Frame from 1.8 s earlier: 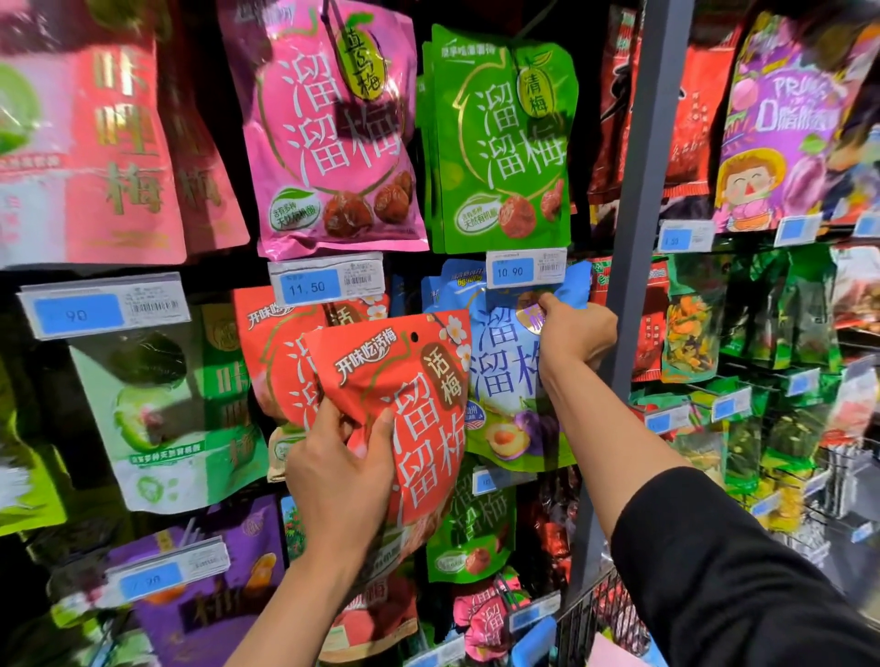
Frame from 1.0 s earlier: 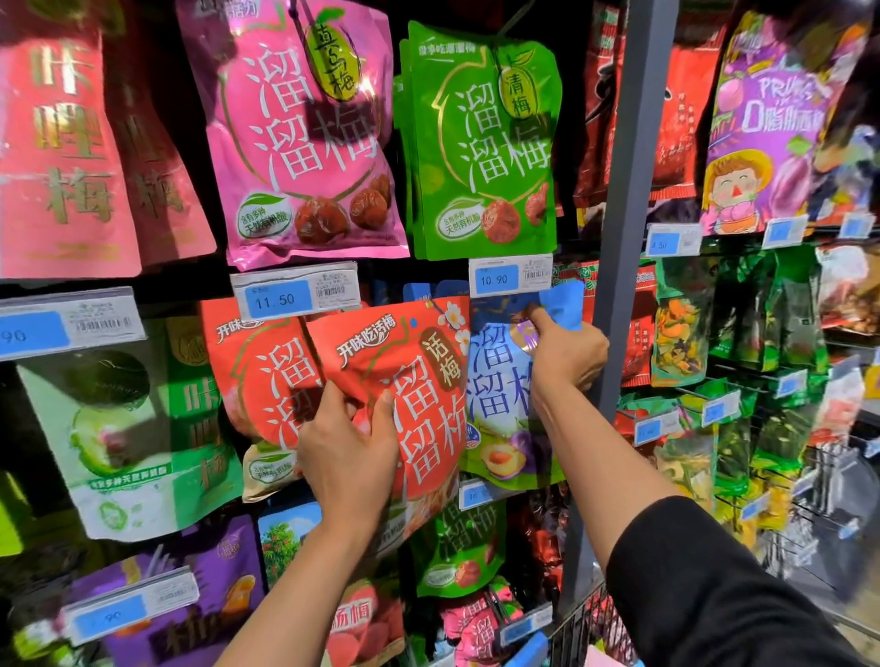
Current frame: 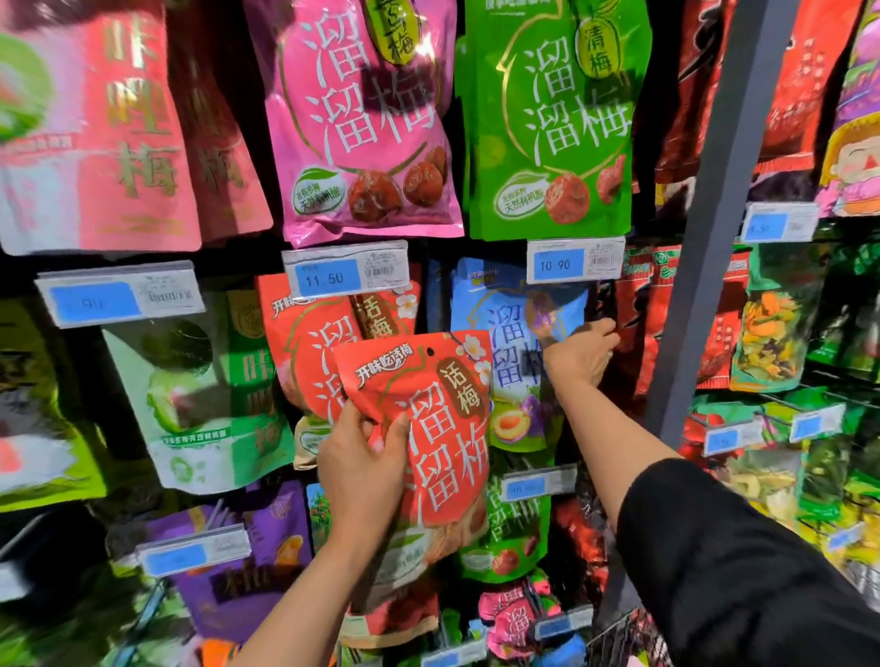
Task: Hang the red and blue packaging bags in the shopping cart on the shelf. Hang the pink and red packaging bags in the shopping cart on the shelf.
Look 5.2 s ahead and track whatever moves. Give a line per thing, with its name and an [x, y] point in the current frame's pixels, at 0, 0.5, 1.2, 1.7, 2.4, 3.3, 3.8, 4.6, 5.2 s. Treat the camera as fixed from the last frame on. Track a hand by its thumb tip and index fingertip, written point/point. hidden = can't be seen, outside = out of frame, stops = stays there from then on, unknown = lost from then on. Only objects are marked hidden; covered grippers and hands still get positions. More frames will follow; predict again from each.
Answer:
blue and green prune bag: [520, 355] [538, 353] stops
red plum snack bag: [429, 454] [377, 482] [356, 390] [366, 387] [369, 354] hidden hidden hidden hidden
left hand: [408, 409]/[386, 419] [342, 441]/[323, 430] [306, 337]/[297, 258] [288, 343]/[291, 257] [321, 368]/[298, 282] outside outside outside outside
right hand: [545, 340]/[596, 332] [393, 387]/[399, 370] [380, 312]/[392, 291] [371, 300]/[381, 277] [387, 322]/[420, 322] outside outside outside outside

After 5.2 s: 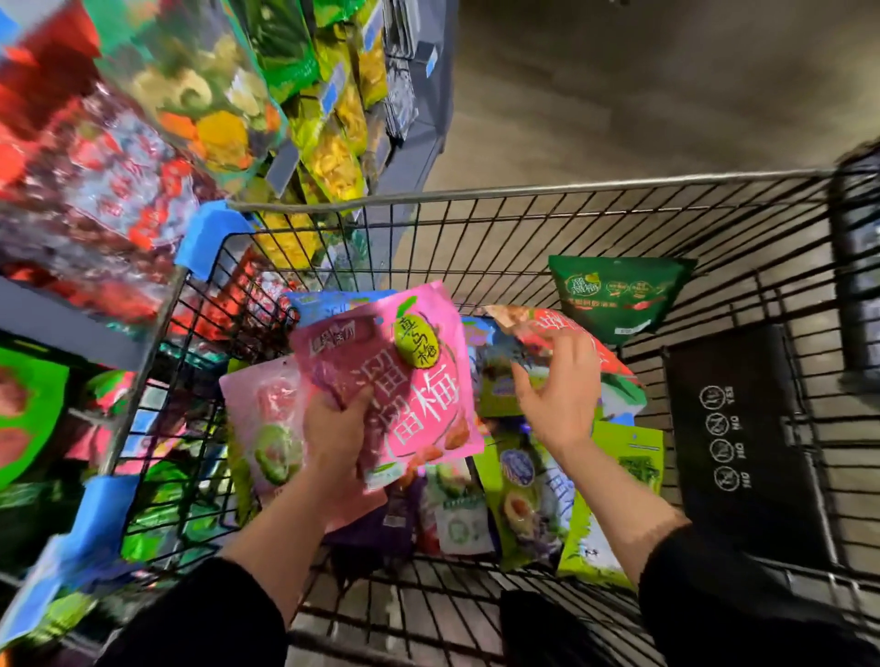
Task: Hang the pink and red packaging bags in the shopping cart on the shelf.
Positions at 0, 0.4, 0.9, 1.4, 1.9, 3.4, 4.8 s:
bright pink plum snack bag: [396, 385] [383, 377] [262, 395] [290, 420] [304, 404] hidden hidden
red plum snack bag: [557, 337] [532, 348] [369, 386] [396, 385] [425, 381] hidden hidden
left hand: [371, 390]/[365, 391] [355, 388]/[350, 386] [232, 402]/[228, 423] [243, 414]/[240, 425] [262, 407]/[259, 406] unknown
right hand: [522, 365]/[544, 344] [550, 396]/[541, 381] [346, 388]/[345, 396] [351, 391]/[335, 324] [361, 380]/[360, 363] unknown

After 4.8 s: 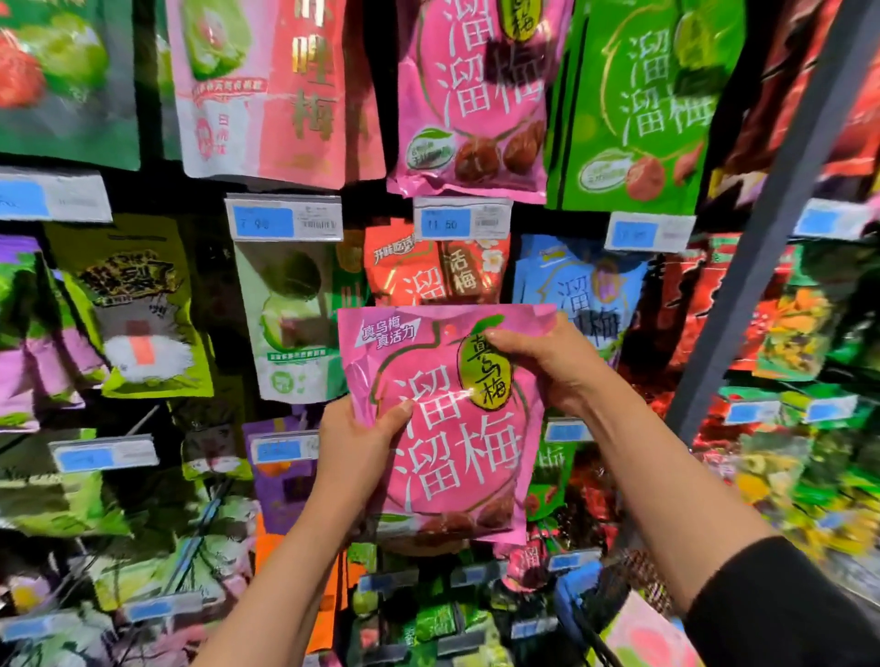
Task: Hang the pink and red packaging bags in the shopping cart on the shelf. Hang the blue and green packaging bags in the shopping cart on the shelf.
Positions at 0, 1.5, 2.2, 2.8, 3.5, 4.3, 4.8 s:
bright pink plum snack bag: [451, 424] [492, 78] [503, 73] [475, 60] [451, 96] [492, 133] [492, 133]
left hand: [417, 401]/[406, 406] outside outside outside outside [753, 497]/[776, 435] outside
right hand: [479, 350]/[479, 329] outside outside outside [509, 36]/[548, 20] [842, 437]/outside outside

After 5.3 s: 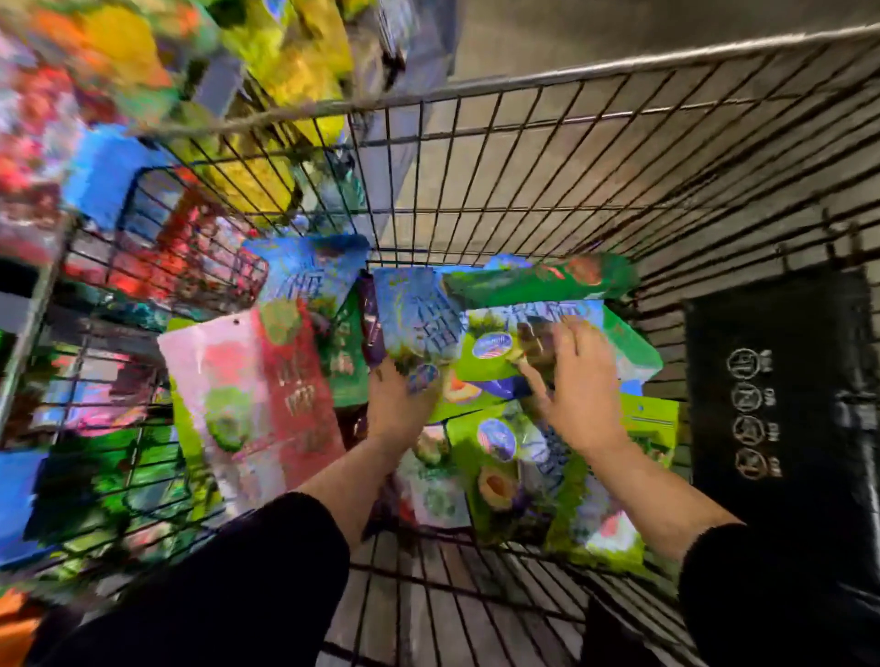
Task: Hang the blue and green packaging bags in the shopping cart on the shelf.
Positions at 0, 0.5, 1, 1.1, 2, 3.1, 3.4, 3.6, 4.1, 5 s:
dark green plum snack bag: [539, 282] [530, 306] [394, 349] [393, 351] [403, 343] hidden hidden hidden hidden hidden
blue and green prune bag: [424, 337] [422, 341] [313, 372] [317, 375] [288, 339] hidden hidden hidden hidden hidden
left hand: [440, 391]/[399, 368] [413, 357]/[417, 356] [297, 378]/[298, 358] [293, 357]/[296, 358] [262, 355]/[274, 368] unknown
right hand: [526, 362]/[553, 323] [532, 378]/[523, 364] [345, 355]/[352, 341] [339, 333]/[347, 328] [385, 302]/[411, 311] unknown

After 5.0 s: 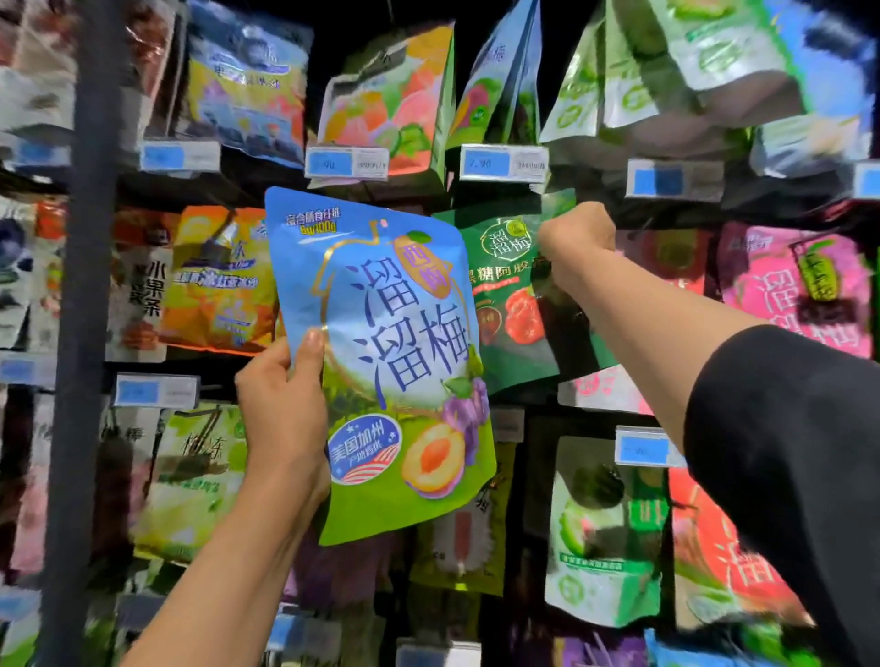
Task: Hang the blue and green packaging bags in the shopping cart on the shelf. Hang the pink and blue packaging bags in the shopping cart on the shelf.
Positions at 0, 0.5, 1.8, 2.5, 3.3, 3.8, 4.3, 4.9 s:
dark green plum snack bag: [520, 296] [509, 295] [493, 306] [493, 306] hidden hidden hidden hidden
blue and green prune bag: [392, 358] [392, 371] [530, 518] outside outside outside outside outside
left hand: [317, 322]/[338, 334] [323, 333]/[348, 338] [459, 487]/[483, 483] outside outside outside outside outside
right hand: [573, 235]/[576, 228] [524, 250]/[571, 228] [610, 412]/[602, 412] outside outside outside outside outside

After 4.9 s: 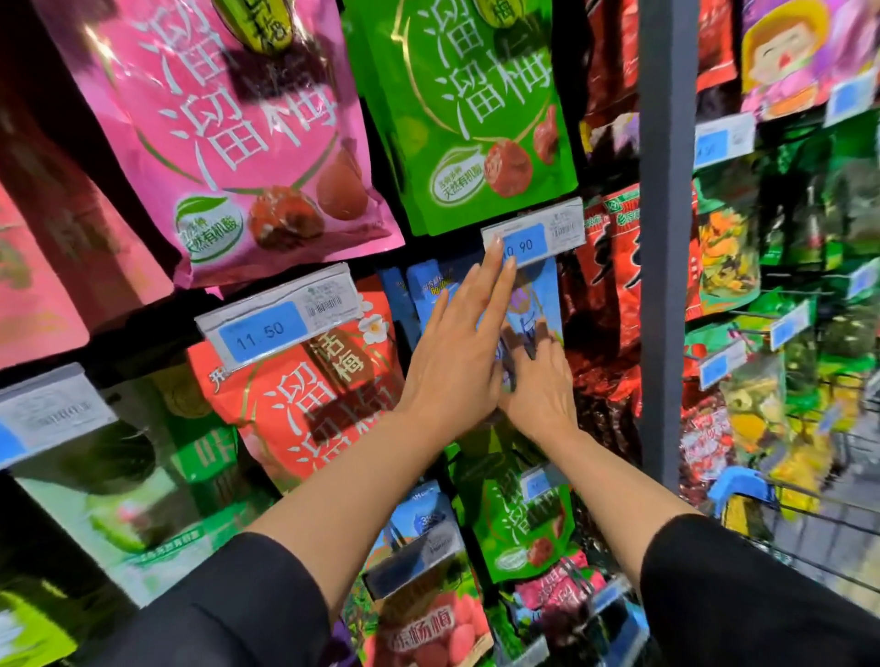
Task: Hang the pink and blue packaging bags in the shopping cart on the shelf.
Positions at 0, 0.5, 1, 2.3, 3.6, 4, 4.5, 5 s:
blue and green prune bag: [520, 337] [618, 398] stops
pale pink and coral pouch: outside outside outside outside outside [833, 563] [535, 505] [403, 497]
blue and green prune bag: hidden outside outside outside outside outside [750, 443] [563, 398]
left hand: [489, 361]/[505, 263] outside/[743, 578] outside outside outside [861, 593]/[808, 550] [558, 529]/[523, 501] [418, 509]/[385, 485]
right hand: [488, 374]/[505, 323] outside outside outside outside outside [799, 391]/[861, 422] [601, 338]/[610, 359]

